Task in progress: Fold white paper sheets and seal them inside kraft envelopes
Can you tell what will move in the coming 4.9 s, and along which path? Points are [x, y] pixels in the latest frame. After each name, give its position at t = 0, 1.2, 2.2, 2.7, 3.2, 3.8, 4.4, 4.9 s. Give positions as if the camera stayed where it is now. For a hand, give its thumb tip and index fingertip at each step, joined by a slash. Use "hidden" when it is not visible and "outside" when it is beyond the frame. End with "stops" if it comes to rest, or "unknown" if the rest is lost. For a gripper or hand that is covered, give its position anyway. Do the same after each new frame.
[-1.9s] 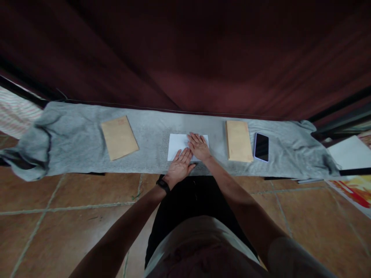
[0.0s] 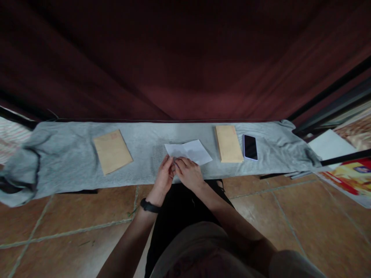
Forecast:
left hand: [171, 158]/[173, 153] [184, 158]/[182, 148] [186, 161]/[186, 152] [180, 159]/[178, 151] [180, 156]/[177, 147] [179, 164]/[178, 155] [175, 151]/[174, 147] [174, 155]/[174, 155]
right hand: [176, 166]/[173, 162] [185, 156]/[183, 147] [186, 159]/[186, 150] [192, 159]/[193, 150] [192, 156]/[194, 147] [192, 170]/[191, 161] [201, 161]/[203, 157] [205, 142]/[204, 136]

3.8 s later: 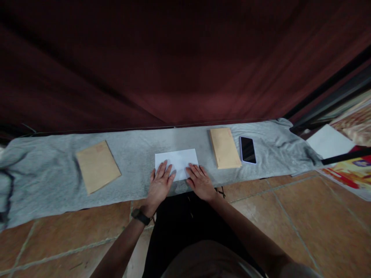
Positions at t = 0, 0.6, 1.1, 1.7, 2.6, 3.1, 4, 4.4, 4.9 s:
white paper sheet: [177, 165] [177, 168] [180, 159] [180, 163] stops
left hand: [172, 175]/[172, 165] [168, 160]/[167, 155] [166, 166]/[166, 166] [168, 176]/[165, 174] [186, 153]/[187, 144] [182, 166]/[184, 155] [178, 175]/[180, 163] [180, 186]/[183, 174] [178, 192]/[180, 177]
right hand: [187, 181]/[185, 170] [197, 169]/[199, 164] [200, 148]/[199, 142] [186, 177]/[185, 165] [186, 179]/[184, 168] [187, 166]/[185, 157] [192, 174]/[189, 164] [194, 183]/[190, 171] [195, 186]/[191, 175]

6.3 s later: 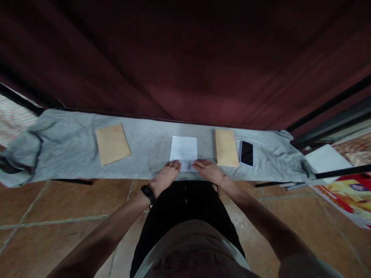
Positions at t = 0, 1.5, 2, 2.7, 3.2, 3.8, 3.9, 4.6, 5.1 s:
left hand: [174, 170]/[182, 166] [175, 154]/[174, 159] [174, 153]/[173, 157] [174, 153]/[173, 155] [174, 155]/[173, 157] [174, 161]/[173, 154] [177, 162]/[180, 152] [192, 169]/[192, 159] [178, 161]/[173, 152]
right hand: [200, 171]/[192, 168] [198, 155]/[197, 157] [197, 151]/[198, 154] [197, 151]/[198, 153] [198, 154]/[198, 154] [198, 158]/[198, 157] stops

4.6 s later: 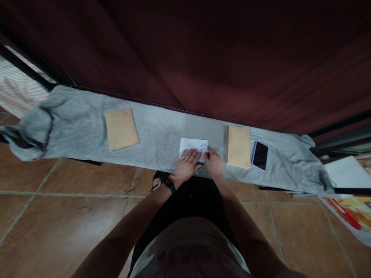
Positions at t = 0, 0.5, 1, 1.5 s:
left hand: [200, 165]/[200, 155] [186, 154]/[182, 144] [180, 151]/[179, 144] [181, 149]/[182, 144]

